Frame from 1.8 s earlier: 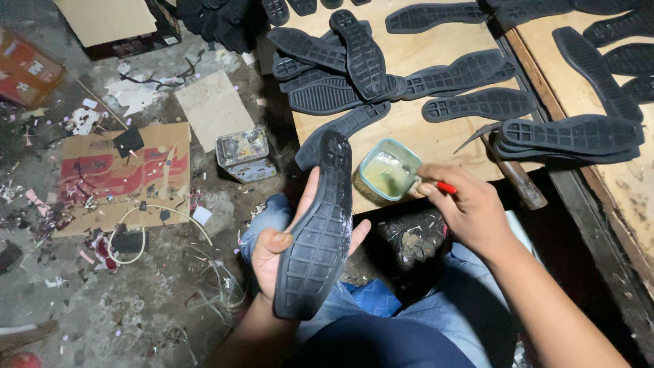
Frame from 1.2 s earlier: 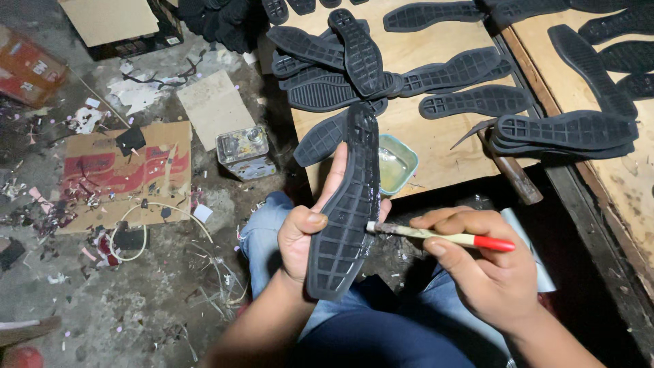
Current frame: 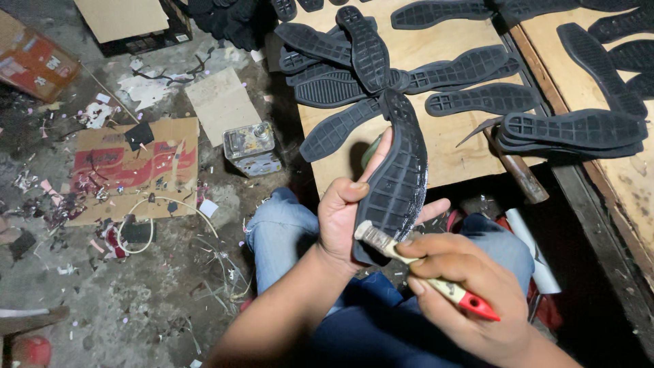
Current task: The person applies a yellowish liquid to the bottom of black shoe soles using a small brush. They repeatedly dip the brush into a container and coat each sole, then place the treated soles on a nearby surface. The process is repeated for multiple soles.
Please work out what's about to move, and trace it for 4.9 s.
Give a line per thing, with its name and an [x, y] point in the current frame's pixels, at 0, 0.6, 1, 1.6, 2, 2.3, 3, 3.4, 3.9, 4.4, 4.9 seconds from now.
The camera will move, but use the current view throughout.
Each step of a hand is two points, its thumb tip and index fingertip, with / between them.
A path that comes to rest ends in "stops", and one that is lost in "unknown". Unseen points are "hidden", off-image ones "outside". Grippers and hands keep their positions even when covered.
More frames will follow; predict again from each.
black shoe sole: [401, 179] [390, 173] [382, 172] [403, 196] [387, 207] [324, 198] [326, 210] [375, 213] [378, 212] [380, 234] [381, 235]
small brush with red-tipped handle: [427, 272] [437, 292] [464, 286] [433, 256] [441, 227] [429, 160] [440, 179] [454, 201] [424, 251] [491, 191] [483, 179]
left hand: [357, 188]/[396, 128] [346, 179]/[388, 116] [338, 181]/[385, 115] [348, 169]/[410, 151] [323, 175]/[399, 158] [222, 213]/[316, 154] [250, 187]/[329, 151] [312, 184]/[376, 152] [314, 190]/[378, 157] [315, 192]/[398, 178] [320, 195]/[402, 180]
right hand: [419, 292]/[419, 271] [424, 307]/[425, 293] [451, 298]/[457, 287] [415, 269]/[422, 249] [430, 233]/[439, 214] [423, 166]/[428, 152] [442, 169]/[439, 169] [433, 206]/[440, 191] [397, 254]/[403, 240] [463, 190]/[473, 172] [455, 184]/[459, 171]

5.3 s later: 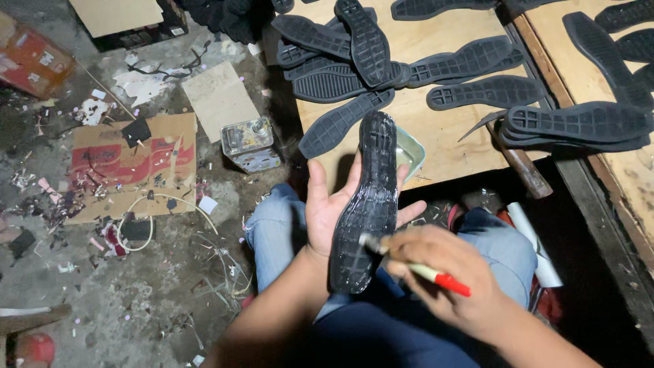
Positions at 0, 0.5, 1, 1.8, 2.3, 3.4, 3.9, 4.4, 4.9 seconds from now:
black shoe sole: [370, 204] [362, 189] [352, 174] [369, 174] [390, 218] [369, 257] [368, 241] [370, 208] [361, 207]
small brush with red-tipped handle: [414, 266] [402, 293] [403, 316] [396, 301] [449, 218] [532, 191] [476, 232] [430, 285] [492, 274]
left hand: [307, 163]/[375, 139] [297, 152]/[363, 121] [286, 135]/[347, 102] [308, 139]/[361, 110] [336, 164]/[406, 147] [309, 209]/[400, 195] [311, 188]/[397, 177] [313, 159]/[386, 140] [312, 161]/[376, 145]
right hand: [385, 269]/[392, 253] [382, 292]/[385, 279] [388, 320]/[384, 300] [383, 308]/[372, 285] [424, 220]/[433, 204] [502, 190]/[514, 181] [456, 237]/[460, 217] [419, 291]/[407, 267] [470, 272]/[479, 249]

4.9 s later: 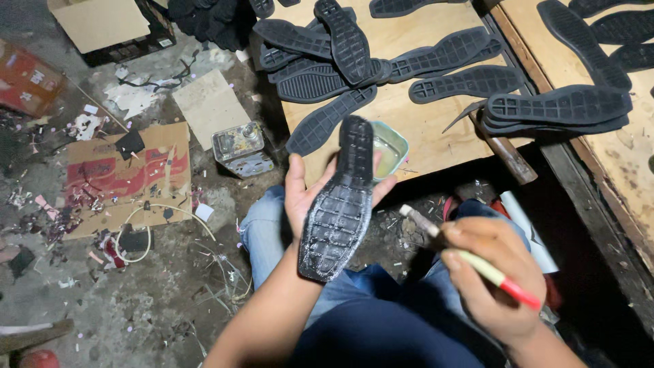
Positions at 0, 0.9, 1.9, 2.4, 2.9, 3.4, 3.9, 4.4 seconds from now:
black shoe sole: [342, 200] [299, 205] [336, 174] [323, 216] [341, 259] [342, 268] [312, 250] [344, 251]
small brush with red-tipped handle: [468, 256] [413, 173] [415, 279] [470, 251] [502, 188] [480, 203] [439, 166] [428, 151]
left hand: [292, 158]/[354, 138] [229, 186]/[308, 151] [263, 154]/[335, 113] [271, 177]/[340, 143] [302, 224]/[372, 195] [307, 237]/[376, 204] [265, 213]/[326, 185] [288, 209]/[375, 201]
right hand: [448, 255]/[454, 232] [402, 177]/[402, 162] [376, 287]/[383, 269] [434, 262]/[449, 236] [464, 191]/[480, 175] [449, 206]/[460, 187] [426, 164]/[444, 147] [432, 149]/[433, 139]

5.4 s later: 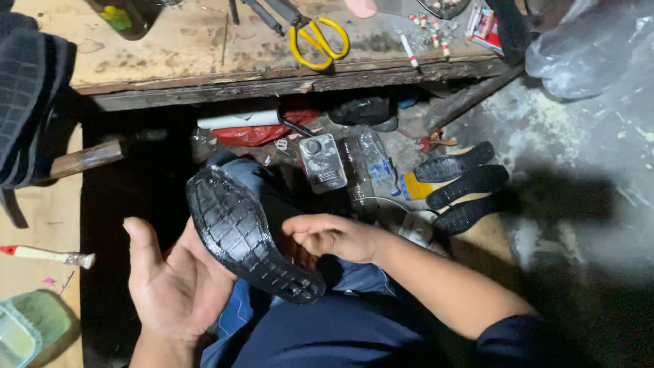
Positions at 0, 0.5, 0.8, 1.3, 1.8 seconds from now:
black shoe sole: [248, 240] [364, 166] [487, 227] [494, 241] [490, 242]
left hand: [126, 222]/[230, 194] [175, 201]/[247, 181] [153, 292]/[214, 265] [154, 304]/[198, 281] [161, 302]/[203, 285]
right hand: [307, 243]/[276, 240] [392, 167]/[361, 157] [510, 204]/[506, 221] [527, 216]/[509, 222] [520, 226]/[502, 222]

